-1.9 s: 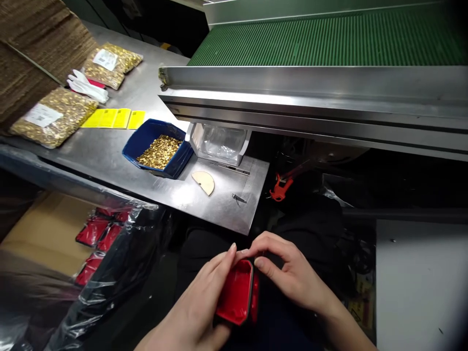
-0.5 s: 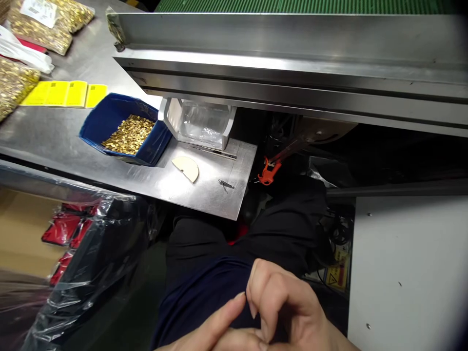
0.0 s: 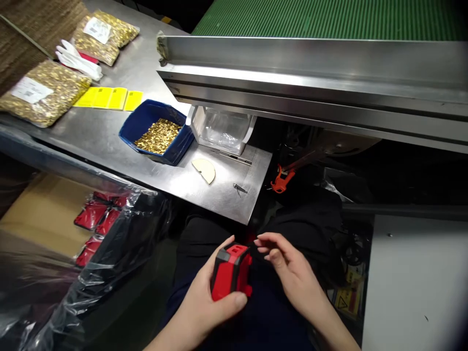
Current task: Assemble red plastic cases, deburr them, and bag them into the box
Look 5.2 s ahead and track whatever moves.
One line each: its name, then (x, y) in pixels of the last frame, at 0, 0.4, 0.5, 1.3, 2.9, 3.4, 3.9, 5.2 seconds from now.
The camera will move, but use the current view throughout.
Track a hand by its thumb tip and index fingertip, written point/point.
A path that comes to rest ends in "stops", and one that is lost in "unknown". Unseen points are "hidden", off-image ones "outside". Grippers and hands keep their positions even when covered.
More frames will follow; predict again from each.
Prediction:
red and black plastic case: (231, 274) (234, 275) (232, 276) (229, 280) (226, 309) (231, 309) (226, 303) (227, 256)
left hand: (244, 297)/(233, 241) (227, 258)/(225, 240) (222, 252)/(225, 239) (235, 278)/(230, 241) outside/(229, 286) (217, 340)/(232, 283) (208, 330)/(225, 281) (225, 286)/(219, 226)
right hand: (270, 250)/(260, 243) (244, 264)/(241, 246) (244, 263)/(240, 246) (241, 274)/(244, 243) (230, 316)/(217, 305) (243, 268)/(231, 264) (244, 283)/(241, 278) (240, 227)/(236, 244)

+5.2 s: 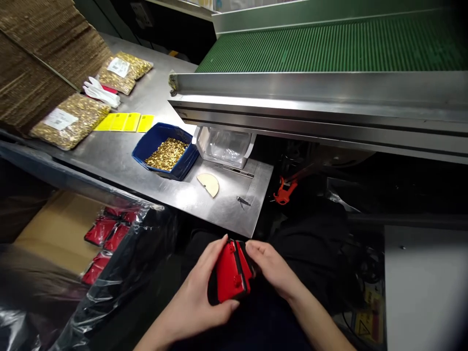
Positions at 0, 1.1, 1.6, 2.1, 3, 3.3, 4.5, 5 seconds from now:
red and black plastic case: (233, 270) (230, 206) (230, 206) (230, 206) (230, 206) (230, 206) (215, 262) (235, 249)
small clear plastic bag: hidden hidden (232, 157) (273, 230) (290, 241) (273, 225) hidden (226, 239)
left hand: (232, 302)/(225, 239) (231, 147)/(228, 144) (230, 161)/(229, 166) (269, 221)/(269, 198) (274, 244)/(275, 245) (260, 208)/(256, 216) unknown
right hand: (246, 240)/(242, 258) (246, 227)/(243, 232) (249, 206)/(249, 197) (280, 220)/(268, 225) (293, 233)/(307, 253) (287, 243)/(295, 252) (231, 272)/(229, 273) (239, 260)/(242, 265)

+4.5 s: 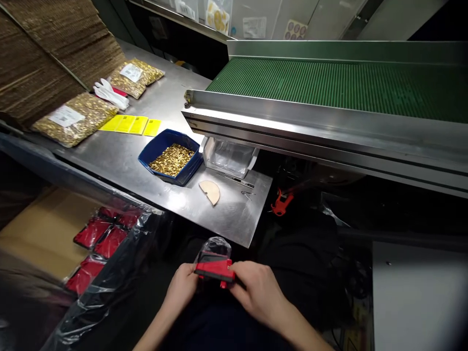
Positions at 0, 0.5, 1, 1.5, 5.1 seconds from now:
red and black plastic case: (216, 271) (234, 258) (236, 255) (227, 272) hidden
small clear plastic bag: hidden (225, 248) (232, 250) (225, 267) hidden
right hand: (231, 281)/(228, 283) (238, 270)/(240, 275) (240, 269)/(238, 271) (236, 283)/(234, 285) unknown

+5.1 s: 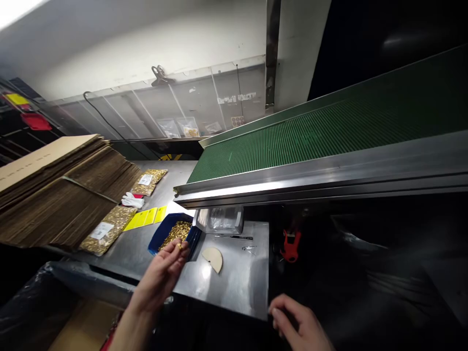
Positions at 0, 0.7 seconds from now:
small brass inserts: (180, 246) (250, 296)
left hand: (186, 246)/(183, 242) (254, 295)/(247, 295)

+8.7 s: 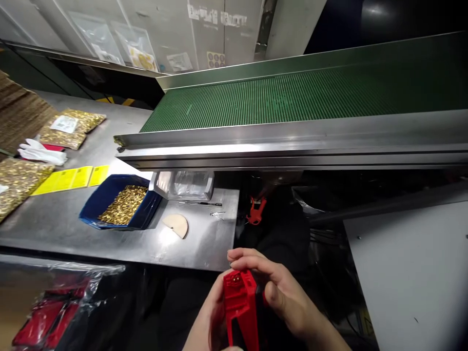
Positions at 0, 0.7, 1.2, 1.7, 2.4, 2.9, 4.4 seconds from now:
red and black plastic case: (242, 310) (258, 320) (260, 317) (256, 310) (237, 266) (229, 265) (229, 268)
left hand: outside/(238, 270) (258, 339)/(241, 282) (253, 329)/(244, 287) (247, 318)/(238, 283) (233, 270)/(240, 263) (226, 274)/(228, 254) (239, 285)/(218, 252)
right hand: (269, 292)/(233, 268) (292, 315)/(250, 278) (304, 338)/(275, 287) (294, 318)/(261, 287) (244, 283)/(243, 253) (239, 282)/(235, 252) (244, 277)/(233, 248)

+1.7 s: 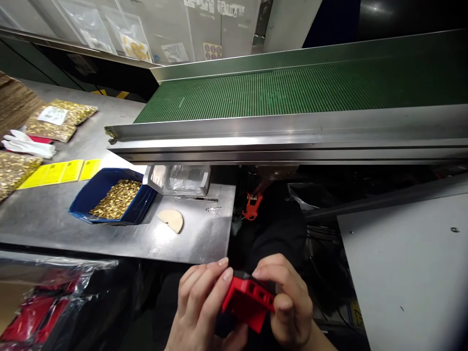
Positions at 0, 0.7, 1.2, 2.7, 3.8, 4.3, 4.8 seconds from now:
red and black plastic case: (249, 300) (231, 259) (223, 258) (222, 261) (214, 261) (221, 265) (238, 302)
left hand: (240, 309)/(230, 274) (226, 263)/(234, 256) (220, 267)/(222, 248) (232, 277)/(212, 246) (218, 266)/(218, 252) (220, 269)/(228, 260) (224, 279)/(245, 289)
right hand: (284, 306)/(254, 278) (238, 275)/(237, 246) (232, 274)/(229, 245) (238, 269)/(227, 241) (232, 272)/(226, 252) (253, 267)/(246, 266) (265, 314)/(236, 275)

